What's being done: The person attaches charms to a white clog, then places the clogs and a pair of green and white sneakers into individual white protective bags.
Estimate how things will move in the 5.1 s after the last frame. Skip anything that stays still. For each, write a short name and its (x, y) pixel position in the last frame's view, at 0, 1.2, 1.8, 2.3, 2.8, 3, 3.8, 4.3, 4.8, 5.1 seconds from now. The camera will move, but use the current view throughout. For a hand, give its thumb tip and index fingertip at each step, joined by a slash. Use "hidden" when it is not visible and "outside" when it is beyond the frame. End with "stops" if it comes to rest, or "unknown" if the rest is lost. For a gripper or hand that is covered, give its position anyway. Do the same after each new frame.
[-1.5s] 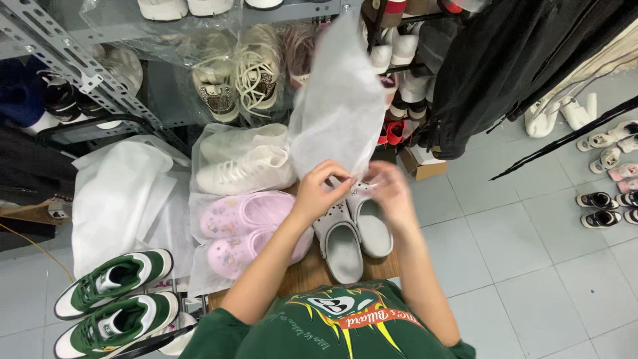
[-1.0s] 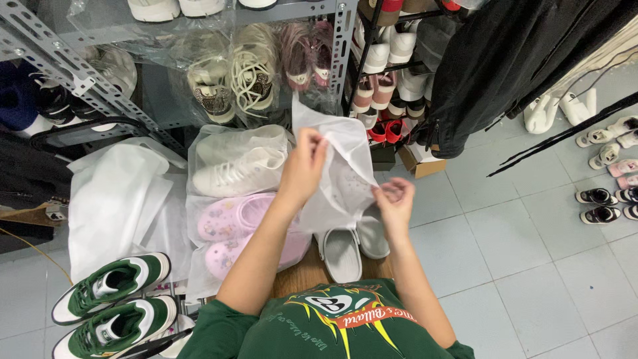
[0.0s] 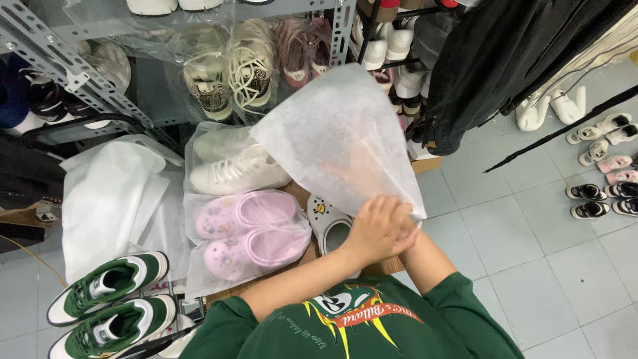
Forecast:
white translucent drawstring bag: (344, 140) (283, 133) (287, 132) (278, 138) (310, 160) (321, 149) (310, 155) (287, 200) (330, 126) (316, 128)
white clog with charms: hidden (386, 209) (382, 207) (361, 208) (337, 172) (342, 153) (330, 156) (300, 175) (348, 137) (339, 138)
left hand: (410, 228)/(401, 208) (307, 144)/(311, 135) (324, 173)/(336, 145) (334, 180)/(346, 151) (357, 199)/(379, 172) (369, 210)/(385, 192) (316, 214)/(306, 205) (349, 242)/(354, 234) (345, 214)/(337, 194) (372, 212)/(371, 190)
right hand: (325, 169)/(362, 126) (415, 220)/(420, 212) (413, 211)/(410, 196) (386, 208)/(383, 193) (381, 200)/(381, 183) (378, 195)/(379, 179) (358, 185)/(359, 173) (352, 181)/(338, 174) (366, 181)/(385, 159) (373, 186)/(371, 172)

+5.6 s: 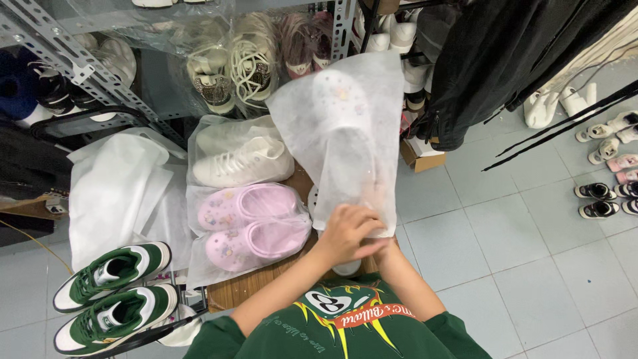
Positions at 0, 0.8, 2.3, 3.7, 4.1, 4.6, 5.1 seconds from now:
white translucent drawstring bag: (344, 135) (337, 152) (337, 153) (326, 150) (328, 150) (344, 146) (320, 150)
white clog with charms: (345, 132) (358, 141) (364, 153) stops
white clog with charms: (343, 261) (343, 261) (349, 232) (375, 225) (363, 223) (377, 204) (360, 200)
left hand: (378, 240)/(374, 223) (285, 174)/(289, 175) (334, 194)/(307, 179) (318, 196)/(314, 196) (321, 199)/(317, 195) (330, 199)/(328, 188) (339, 212)/(334, 202)
right hand: (362, 185)/(365, 168) (383, 175)/(380, 161) (366, 238)/(366, 228) (398, 230)/(389, 226) (382, 219)/(375, 217) (397, 214)/(392, 214) (376, 210)/(371, 209)

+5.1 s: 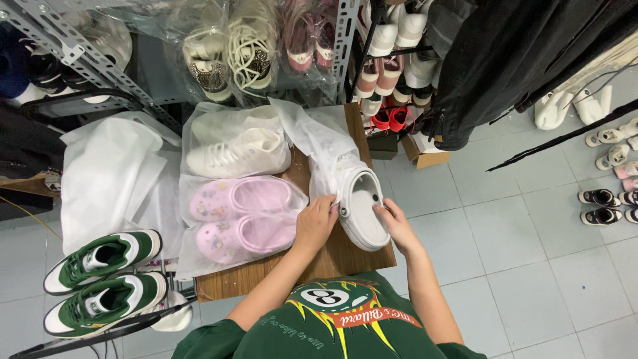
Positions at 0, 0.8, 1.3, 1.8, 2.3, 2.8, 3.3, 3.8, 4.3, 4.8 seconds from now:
white translucent drawstring bag: (321, 145) (357, 135) (347, 141) (355, 147) (351, 151) (345, 150) (350, 153) (347, 155) (350, 161) (344, 160)
white clog with charms: (359, 199) (348, 188) (337, 185) (346, 195) (349, 194) (335, 199) (335, 201) (332, 182) (337, 182) (338, 171)
left hand: (336, 209)/(332, 199) (320, 194)/(317, 186) (304, 196)/(298, 190) (314, 188)/(308, 184) (316, 199)/(310, 194) (314, 187)/(305, 183) (317, 180)/(314, 177) (304, 207)/(303, 197) (313, 212)/(311, 200) (322, 222)/(317, 213)
right hand: (375, 209)/(370, 207) (367, 203)/(364, 201) (354, 203)/(355, 195) (368, 212)/(368, 205) (369, 212)/(368, 206) (348, 225)/(352, 216) (345, 229)/(348, 223) (349, 218)/(343, 214) (358, 215)/(350, 215) (357, 203)/(349, 201)

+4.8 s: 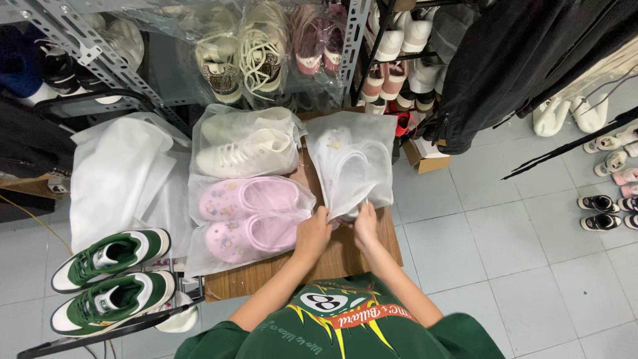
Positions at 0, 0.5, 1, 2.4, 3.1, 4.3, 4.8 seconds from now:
white clog with charms: (344, 172) (340, 170) (343, 163) (330, 161) stops
left hand: (329, 221)/(324, 212) (323, 206)/(319, 186) (318, 216)/(320, 205) (343, 200)/(350, 183) (406, 205)/(408, 203) (400, 208)/(398, 203) (378, 207)/(384, 202)
right hand: (363, 203)/(355, 201) (352, 196)/(356, 192) (354, 195)/(361, 186) (397, 200)/(399, 202) (404, 210)/(399, 213) (413, 198)/(411, 201) (456, 205)/(453, 207)

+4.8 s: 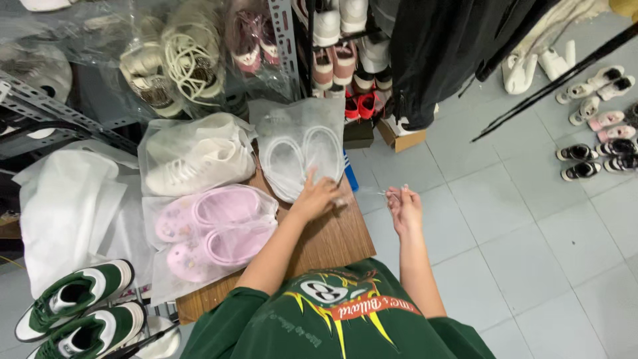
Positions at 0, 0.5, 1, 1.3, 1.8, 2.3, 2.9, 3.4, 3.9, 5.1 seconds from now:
white translucent drawstring bag: (299, 148) (292, 154) (285, 158) stops
white translucent drawstring bag: (124, 231) (124, 231) (124, 231) (124, 231) (124, 231) (124, 231) (116, 248) (106, 231) (22, 178) (51, 208)
left hand: (331, 202)/(336, 196) (321, 213)/(322, 194) (289, 217)/(282, 192) (262, 225)/(252, 206) (142, 262)/(135, 249) (91, 262)/(68, 254) (91, 258)/(72, 256) (82, 247)/(77, 244) (72, 237)/(49, 233) outside
right hand: (410, 186)/(407, 189) (391, 167)/(391, 162) (313, 172)/(332, 154) (328, 179)/(346, 162) (288, 192)/(298, 173) (132, 242)/(132, 237) (103, 244)/(117, 240) (98, 215)/(111, 217) outside (102, 217)/(110, 218)

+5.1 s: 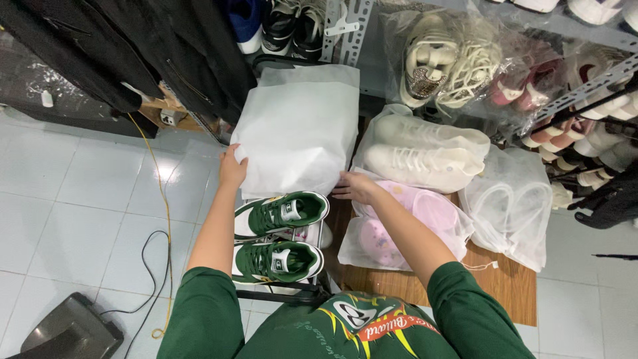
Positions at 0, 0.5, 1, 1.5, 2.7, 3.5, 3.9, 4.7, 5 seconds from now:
white translucent drawstring bag: (297, 138) (293, 137) (295, 134) (335, 131) (449, 182) (433, 144) (423, 164) (421, 185) (421, 167)
green and white sneaker: (279, 214) (279, 214) (279, 214) (279, 214) (279, 214) (263, 212) (347, 229) (448, 224) (421, 172)
left hand: (249, 156)/(237, 139) (236, 152)/(217, 144) (227, 143)/(224, 148) (261, 122)/(261, 122) (518, 275)/(550, 266) (408, 142)/(400, 135) (409, 137)/(401, 125) (480, 233)/(483, 223) (447, 259)/(467, 238)
right hand: (338, 169)/(335, 171) (350, 169)/(356, 167) (367, 152)/(365, 159) (409, 152)/(417, 146) (441, 221)/(443, 209) (314, 194)/(316, 192) (390, 235)/(375, 238) (472, 270)/(454, 254) (455, 234)/(435, 218)

